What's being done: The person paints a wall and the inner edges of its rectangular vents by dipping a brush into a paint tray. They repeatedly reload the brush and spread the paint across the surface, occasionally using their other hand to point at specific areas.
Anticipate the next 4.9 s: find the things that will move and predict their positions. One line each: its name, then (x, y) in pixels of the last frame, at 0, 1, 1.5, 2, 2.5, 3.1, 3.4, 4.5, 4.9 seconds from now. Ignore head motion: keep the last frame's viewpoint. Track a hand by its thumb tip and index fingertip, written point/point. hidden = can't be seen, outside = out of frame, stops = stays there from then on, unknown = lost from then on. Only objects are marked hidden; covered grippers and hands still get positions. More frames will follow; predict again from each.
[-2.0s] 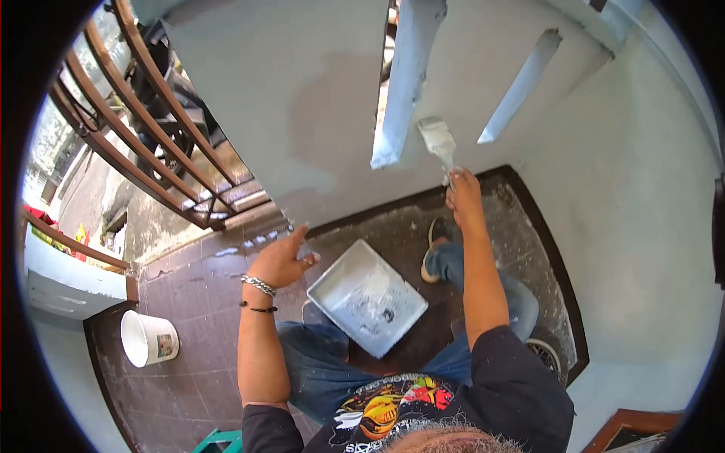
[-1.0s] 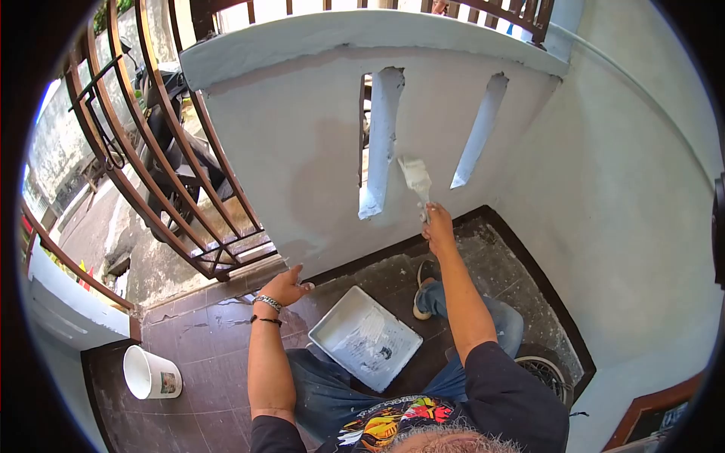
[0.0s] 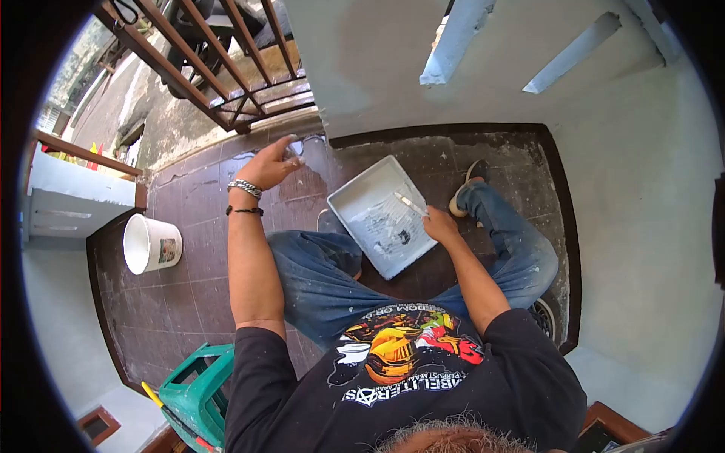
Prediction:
white paintbrush: (411, 205) (391, 201) (405, 216) (409, 208) (407, 218) (427, 111) (442, 41) outside outside
left hand: (302, 161)/(292, 140) (274, 104)/(257, 82) (283, 109)/(266, 85) (284, 112)/(267, 87) (290, 113)/(271, 89) (288, 115)/(271, 87) (287, 118)/(269, 92) (291, 122)/(274, 94) (298, 123)/(283, 91)
right hand: (425, 217)/(429, 211) (400, 211)/(401, 207) (421, 219)/(425, 223) (422, 222)/(426, 221) (416, 230)/(422, 223) (442, 138)/(445, 142) (465, 64)/(466, 73) outside outside

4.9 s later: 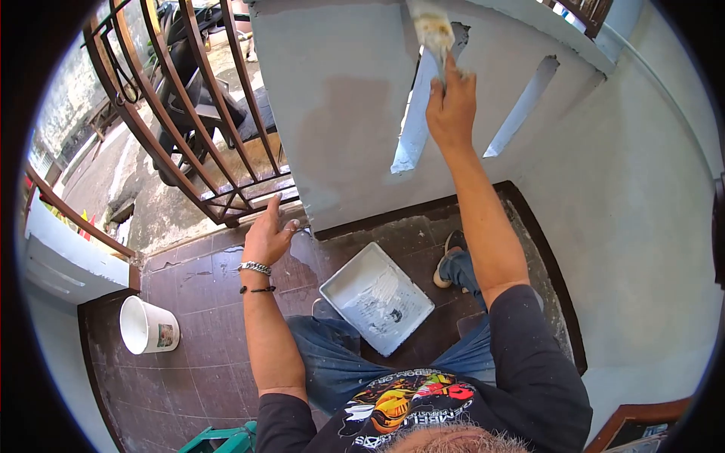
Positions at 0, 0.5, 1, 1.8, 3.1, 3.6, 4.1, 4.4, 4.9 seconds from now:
white paintbrush: (435, 33) (417, 26) (447, 42) (474, 41) (461, 42) (406, 115) (400, 100) (400, 183) (411, 99)
right hand: (437, 84)/(445, 54) (418, 75)/(423, 43) (447, 83)/(457, 58) (468, 79)/(484, 58) (458, 84)/(471, 57) (411, 154)/(414, 128) (407, 140)/(411, 112) (401, 202)/(398, 195) (430, 126)/(425, 130)

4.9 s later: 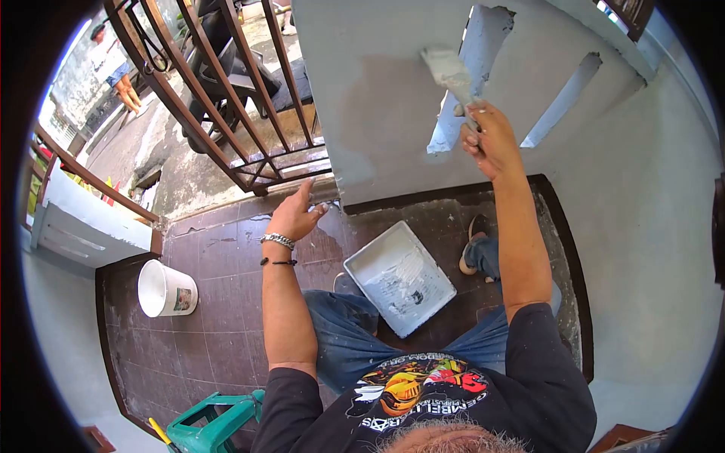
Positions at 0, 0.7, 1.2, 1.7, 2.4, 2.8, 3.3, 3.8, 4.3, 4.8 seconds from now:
white paintbrush: (453, 77) (420, 168) (433, 129) (419, 109) (392, 182) (427, 204) (435, 207) (434, 201) (438, 196) (446, 198)
left hand: (324, 209)/(310, 179) (322, 210)/(308, 181) (320, 213)/(306, 193) (320, 210)/(306, 187) (326, 209)/(312, 184) (325, 208)/(313, 184) (332, 208)/(321, 181) stops
right hand: (471, 107)/(465, 110) (428, 191)/(423, 190) (438, 151)/(433, 151) (429, 137)/(422, 142) (395, 189)/(393, 194) (431, 219)/(426, 220) (434, 218)/(432, 220) (433, 210)/(431, 213) (435, 205)/(434, 207) (443, 208)/(441, 209)

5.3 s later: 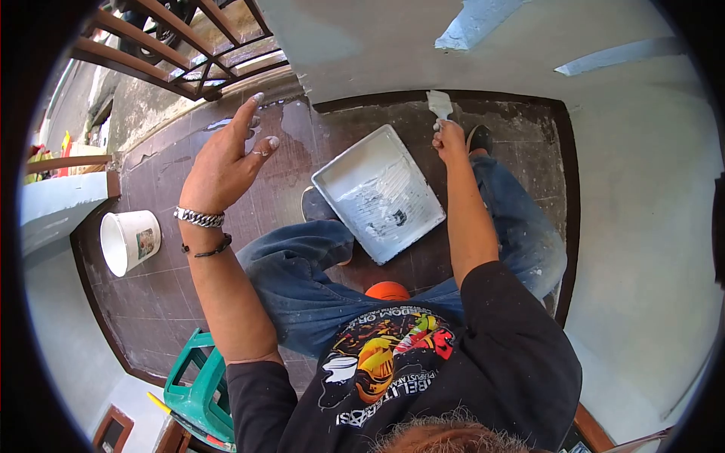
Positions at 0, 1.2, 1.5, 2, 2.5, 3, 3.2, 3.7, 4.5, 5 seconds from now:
white paintbrush: (441, 106) (419, 102) (419, 102) (416, 102) (418, 99) (419, 95) (421, 103) (420, 94) stops

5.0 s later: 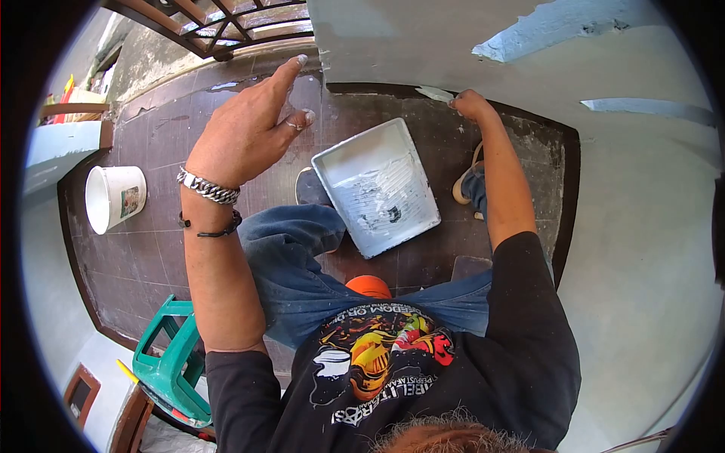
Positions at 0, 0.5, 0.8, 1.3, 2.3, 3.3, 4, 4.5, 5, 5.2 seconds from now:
white paintbrush: (438, 95) (451, 107) (457, 103) (480, 93) (434, 111) (416, 97) (447, 102) (417, 99) (422, 95) (425, 95)
left hand: (302, 116)/(294, 63) (307, 116)/(300, 58) (309, 114)/(301, 56) (291, 109)/(279, 56) (281, 117)/(272, 69) (290, 110)/(282, 59) stops
right hand: (449, 103)/(460, 110) (463, 114)/(471, 117) (467, 112)/(475, 118) (491, 107)/(498, 114) (441, 124)/(445, 132) (424, 109)/(433, 108) (455, 120)/(456, 125) (427, 113)/(434, 120) (431, 107)/(438, 113) (433, 107)/(440, 114)

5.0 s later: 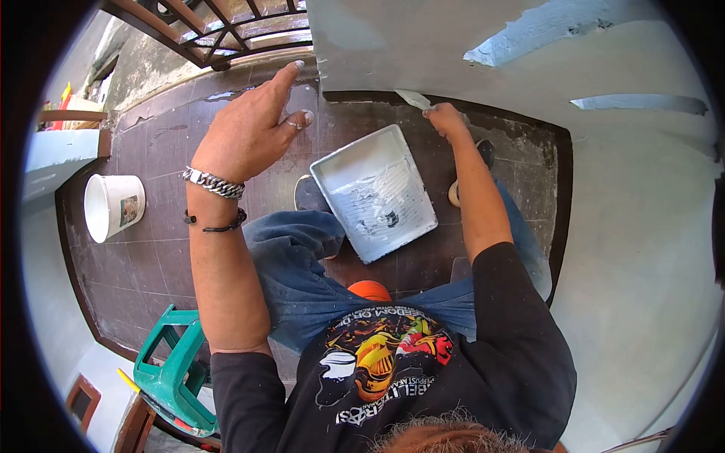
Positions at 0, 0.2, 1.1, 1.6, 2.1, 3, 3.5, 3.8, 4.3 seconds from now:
white paintbrush: (416, 101) (419, 101) (423, 120) (422, 112) (420, 112) (414, 118) (416, 105) stops
right hand: (425, 113)/(432, 119) (427, 113)/(434, 119) (429, 139)/(435, 136) (412, 129)/(417, 128) (410, 127)/(415, 127) (419, 128)/(413, 131) (421, 111)/(416, 111) (420, 109)/(416, 109) (419, 103)/(416, 104)

